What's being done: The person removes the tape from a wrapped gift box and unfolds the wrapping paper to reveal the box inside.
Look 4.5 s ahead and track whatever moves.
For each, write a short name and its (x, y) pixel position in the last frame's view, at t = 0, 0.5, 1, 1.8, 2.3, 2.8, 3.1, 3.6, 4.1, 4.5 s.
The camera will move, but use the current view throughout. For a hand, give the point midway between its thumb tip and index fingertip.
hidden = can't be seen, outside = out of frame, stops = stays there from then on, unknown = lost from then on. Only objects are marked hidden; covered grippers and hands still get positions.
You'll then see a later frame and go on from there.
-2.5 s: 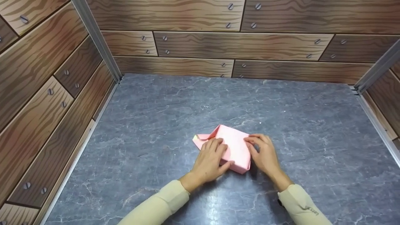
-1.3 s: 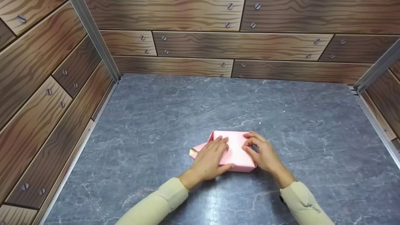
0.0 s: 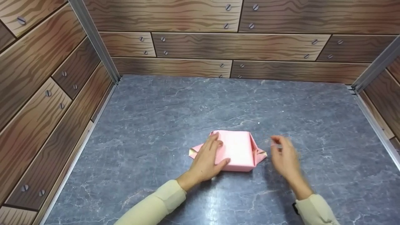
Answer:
pink and cream wrapping paper: (234, 149) (232, 149) (231, 140) (230, 130) (230, 130) (229, 130) (230, 130) (229, 130) (230, 132) (229, 134)
left hand: (231, 153) (225, 148) (225, 139) (224, 129) (224, 129) (221, 130) (219, 142) (222, 127) (221, 125) (225, 122)
right hand: (275, 143) (253, 149) (251, 140) (250, 130) (250, 128) (251, 129) (250, 130) (247, 130) (249, 127) (247, 125)

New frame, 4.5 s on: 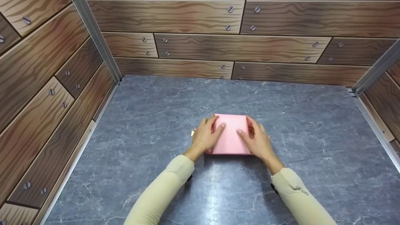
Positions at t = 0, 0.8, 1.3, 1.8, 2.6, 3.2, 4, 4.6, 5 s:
pink and cream wrapping paper: (230, 134) (231, 142) (230, 133) (230, 157) (229, 161) (229, 161) (229, 161) (230, 156) (229, 156)
left hand: (226, 122) (222, 140) (220, 155) (218, 175) (215, 173) (217, 174) (214, 140) (216, 121) (216, 122)
right hand: (248, 125) (249, 144) (254, 157) (251, 179) (251, 176) (253, 176) (258, 142) (254, 129) (253, 122)

